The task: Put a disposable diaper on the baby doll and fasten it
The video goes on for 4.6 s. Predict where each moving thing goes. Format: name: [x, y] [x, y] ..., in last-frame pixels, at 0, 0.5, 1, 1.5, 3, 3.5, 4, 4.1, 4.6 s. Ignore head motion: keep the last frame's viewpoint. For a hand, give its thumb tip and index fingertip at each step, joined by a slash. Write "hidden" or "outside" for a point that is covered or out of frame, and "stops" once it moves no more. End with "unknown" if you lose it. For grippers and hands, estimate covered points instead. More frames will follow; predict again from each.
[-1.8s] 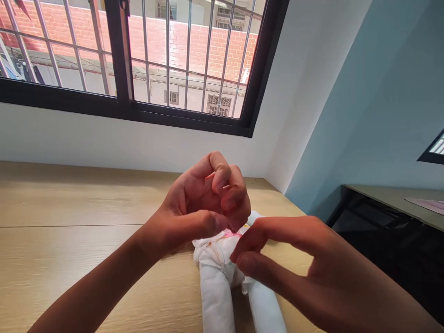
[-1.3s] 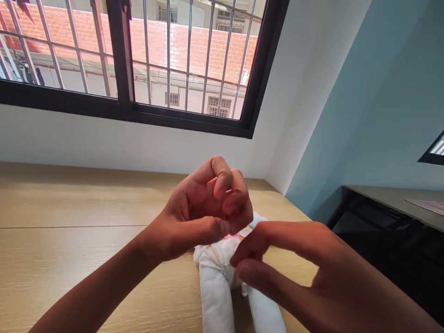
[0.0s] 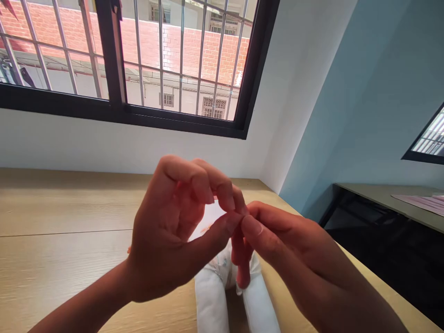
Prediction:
left hand: [240, 219]/[209, 205] [243, 223]/[205, 206] [237, 226]/[187, 215] [244, 227]/[184, 220] unknown
right hand: [240, 218]/[241, 267] [245, 223]/[247, 275] [249, 228]/[240, 271] [250, 225]/[235, 268] [247, 216]/[218, 255] [244, 226]/[231, 248] [250, 229]/[242, 255] [249, 231]/[235, 255] [233, 235]/[214, 246]

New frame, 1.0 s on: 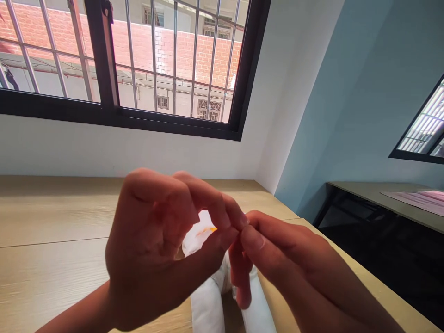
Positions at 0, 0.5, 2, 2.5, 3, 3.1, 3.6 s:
right hand: [242, 233]/[234, 277] [243, 231]/[229, 275] [239, 222]/[210, 263] [236, 233]/[223, 256] [241, 236]/[234, 263] [241, 238]/[227, 263] [224, 242]/[206, 255]

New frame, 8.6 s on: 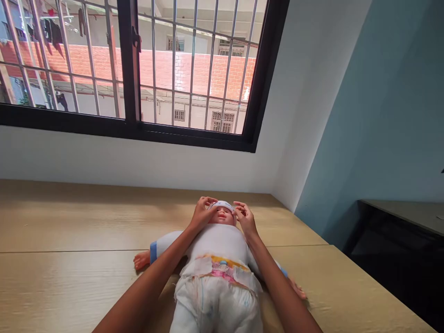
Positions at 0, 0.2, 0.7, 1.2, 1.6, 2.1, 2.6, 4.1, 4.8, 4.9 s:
right hand: [235, 210]/[233, 205] [232, 211]/[231, 208] [232, 209]/[230, 208] [232, 210]/[230, 208] [232, 209]/[230, 208] [233, 210]/[230, 209] [233, 211]/[233, 215] [238, 214]/[240, 222] stops

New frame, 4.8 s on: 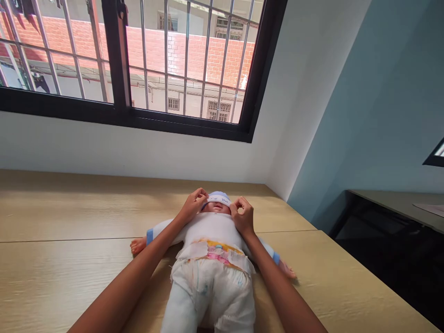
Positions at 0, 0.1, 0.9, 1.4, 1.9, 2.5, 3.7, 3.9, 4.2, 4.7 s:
right hand: [234, 205]/[236, 211] [233, 205]/[236, 211] [231, 200]/[230, 202] [230, 200]/[230, 203] [230, 198]/[231, 205] [232, 200]/[232, 208] [230, 198]/[228, 205] [232, 197]/[231, 208] [232, 200]/[231, 209] [239, 202]/[239, 213]

